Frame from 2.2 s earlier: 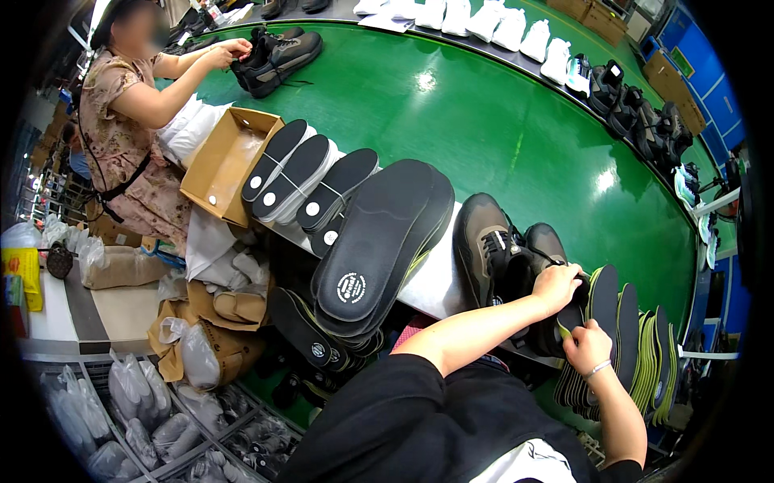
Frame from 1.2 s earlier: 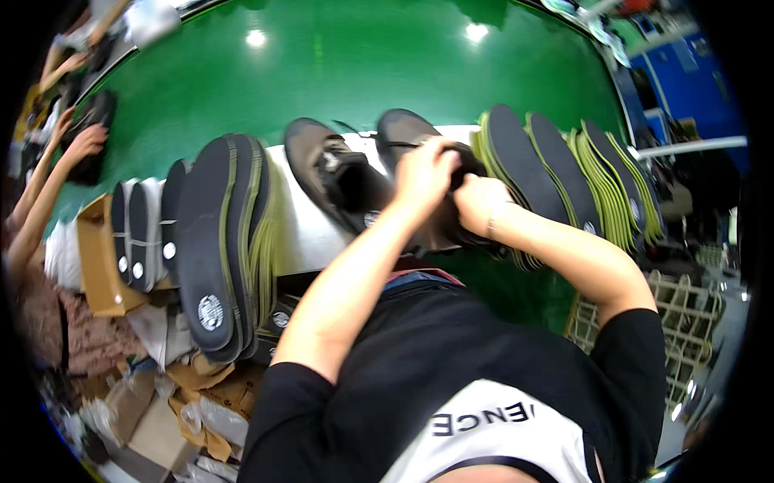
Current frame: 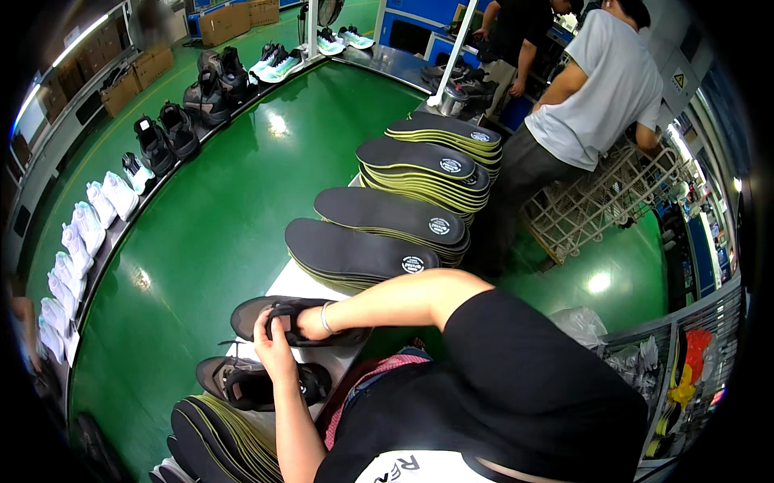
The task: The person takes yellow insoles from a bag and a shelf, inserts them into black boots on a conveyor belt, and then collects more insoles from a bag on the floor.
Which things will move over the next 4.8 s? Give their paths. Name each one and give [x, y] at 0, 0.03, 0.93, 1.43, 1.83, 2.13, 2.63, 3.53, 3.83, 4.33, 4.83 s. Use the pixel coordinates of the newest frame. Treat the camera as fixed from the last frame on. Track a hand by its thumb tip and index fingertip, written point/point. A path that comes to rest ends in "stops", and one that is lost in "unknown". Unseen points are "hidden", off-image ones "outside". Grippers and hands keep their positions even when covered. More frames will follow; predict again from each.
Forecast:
black and brown boot: [290, 320] [297, 317] [334, 321] [328, 320] [314, 318] [311, 320] [319, 309] [300, 319] stops
black and brown boot: [260, 383] [260, 383] [260, 383] [260, 383] [260, 383] [260, 383] [269, 367] [266, 370] [263, 370] [271, 373] [273, 379]
left hand: [275, 319]/[272, 311] [276, 319]/[274, 311] [289, 309]/[280, 303] [288, 307]/[278, 300] [294, 307]/[285, 300] [286, 317]/[273, 309] [343, 389]/[317, 387] [251, 381]/[232, 369] [249, 381]/[230, 368] [255, 380]/[240, 376] [262, 390]/[246, 383]
right hand: [302, 336]/[299, 334] [299, 336]/[295, 333] [339, 331]/[337, 328] [342, 332]/[335, 327] [385, 346]/[382, 335] [381, 342]/[381, 335] [383, 338]/[376, 331] [338, 377]/[308, 384] [336, 374]/[330, 370] [302, 368]/[304, 366] [301, 382]/[299, 374]

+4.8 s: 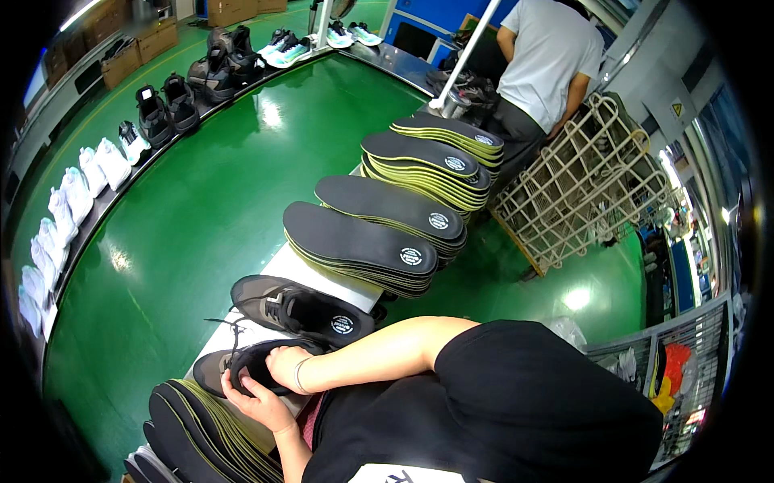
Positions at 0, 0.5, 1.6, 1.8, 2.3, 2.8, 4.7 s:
black and brown boot: [302, 312] [302, 312] [302, 312] [281, 288] [174, 279] [109, 309] hidden
black and brown boot: [250, 368] [248, 361] [262, 353] [275, 336] [150, 318] [96, 343] hidden
left hand: [241, 378]/[225, 370] [244, 368]/[227, 360] [256, 352]/[242, 344] [265, 338]/[241, 331] [284, 379]/[268, 375] [287, 385]/[275, 381] unknown
right hand: [281, 372]/[278, 363] [281, 361]/[282, 357] [330, 310]/[338, 303] [315, 327]/[317, 310] [148, 305]/[157, 286] [235, 326]/[232, 314] [652, 364]/[652, 347]

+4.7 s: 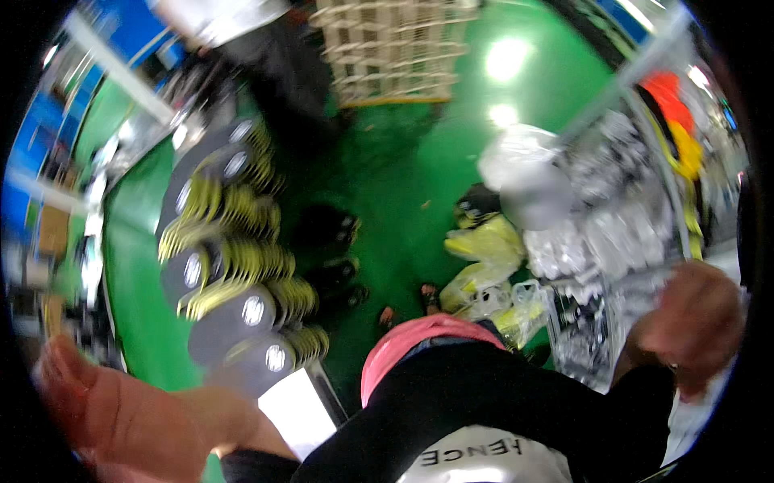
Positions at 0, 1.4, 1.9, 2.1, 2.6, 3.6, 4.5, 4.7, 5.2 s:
yellow insole with black top: hidden [651, 109] [661, 122] [678, 112] [650, 121] stops
small stack of black and yellow insoles: hidden [693, 189] [693, 189] [693, 189] [693, 189] [693, 189] [691, 185] [698, 191] [685, 211]
right hand: [654, 381]/[651, 363] [657, 148]/[661, 140] [675, 155]/[673, 154] [695, 154]/[692, 153] [662, 143]/[665, 137] [651, 138]/[655, 131] [679, 191]/[691, 191] [689, 193]/[700, 195] [681, 200]/[691, 194]

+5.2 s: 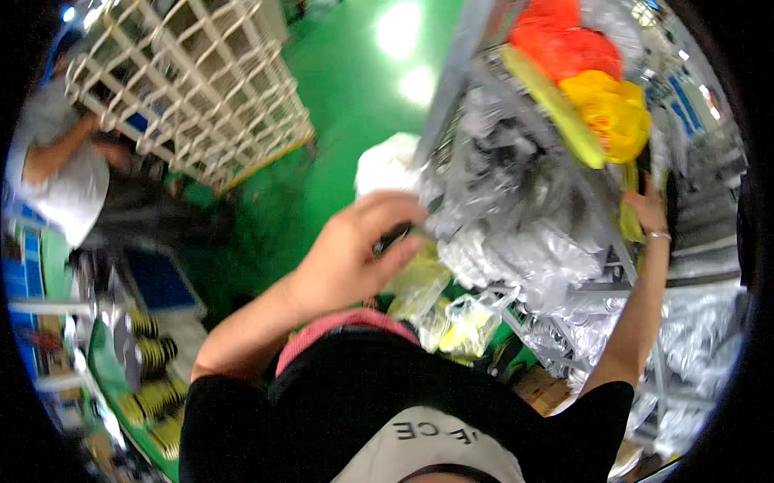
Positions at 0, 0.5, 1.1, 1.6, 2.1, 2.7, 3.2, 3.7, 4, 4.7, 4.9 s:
left hand: [410, 248]/[417, 214] [270, 257]/[274, 236] [168, 426]/[164, 423] [167, 130]/[183, 110] [226, 132]/[238, 128] [282, 73]/[292, 74] outside outside outside outside outside/[536, 2]
right hand: [625, 193]/[641, 171] [633, 187]/[650, 172] [607, 455]/[611, 430] [376, 138]/[379, 130] [395, 190]/[403, 181] [353, 185]/[359, 184] [376, 5]/outside outside outside [493, 26]/[494, 33] [514, 40]/[514, 48]

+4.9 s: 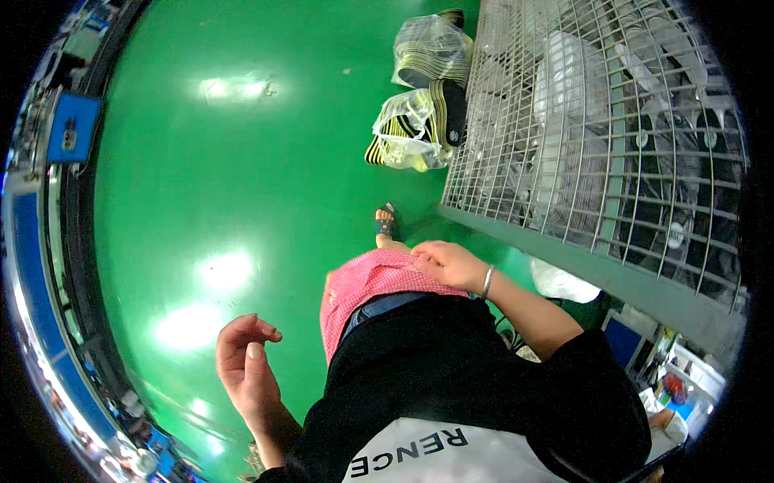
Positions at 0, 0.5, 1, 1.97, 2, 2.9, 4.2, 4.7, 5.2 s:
stack of black and yellow insoles: [447, 114] [447, 114] [447, 114] [447, 121] [448, 123] [376, 122] [379, 224] [384, 209] [391, 205]
thin bunch of black and yellow insoles: hidden hidden hidden hidden hidden [429, 106] [415, 130] [429, 121] [406, 145]
left hand: [256, 347]/[252, 318] [290, 119]/[303, 117] [369, 83]/[372, 95] [447, 92]/[429, 92] [449, 94]/[432, 93] [386, 99]/[387, 112] [401, 116]/[403, 118] [433, 86]/[442, 85] [417, 175]/[418, 178]
right hand: [419, 275]/[416, 260] [423, 250]/[422, 252] [417, 236]/[413, 242] [284, 176]/[299, 184] [284, 175]/[299, 184] [371, 127]/[375, 136] [395, 238]/[396, 235] [411, 227]/[416, 216] [422, 211]/[424, 198]

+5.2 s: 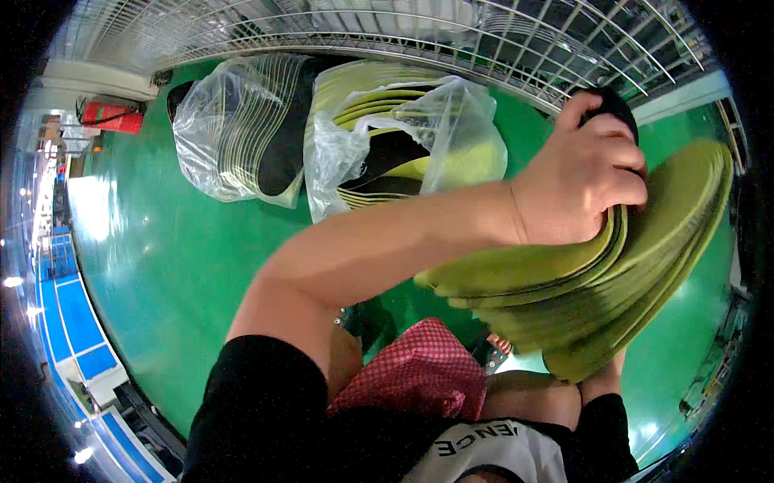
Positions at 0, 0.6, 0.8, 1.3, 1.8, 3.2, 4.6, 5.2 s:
stack of black and yellow insoles: [629, 284] [565, 255] [567, 258] [555, 258] stops
thin bunch of black and yellow insoles: [544, 248] [574, 246] [572, 248] [565, 251] stops
thick stack of black and yellow insoles: [385, 127] [385, 127] [385, 127] [385, 127] [385, 127] [392, 133] [412, 186] [394, 246]
clear plastic bag of insoles: [405, 142] [405, 142] [398, 161] [384, 173] [386, 154] [401, 153] [421, 165] [421, 165]
left hand: [628, 211]/[644, 216] [391, 208]/[387, 185] [379, 177]/[372, 157] [374, 214]/[372, 193] [360, 129]/[348, 105] [362, 103]/[341, 65] [381, 114]/[393, 128] [366, 236]/[392, 202]
right hand: [660, 204]/[641, 190] [607, 233]/[595, 226] [599, 236]/[590, 230] [587, 209]/[590, 194] [436, 171]/[434, 148] [448, 146]/[420, 115] [461, 205]/[445, 181] [401, 284]/[384, 287]

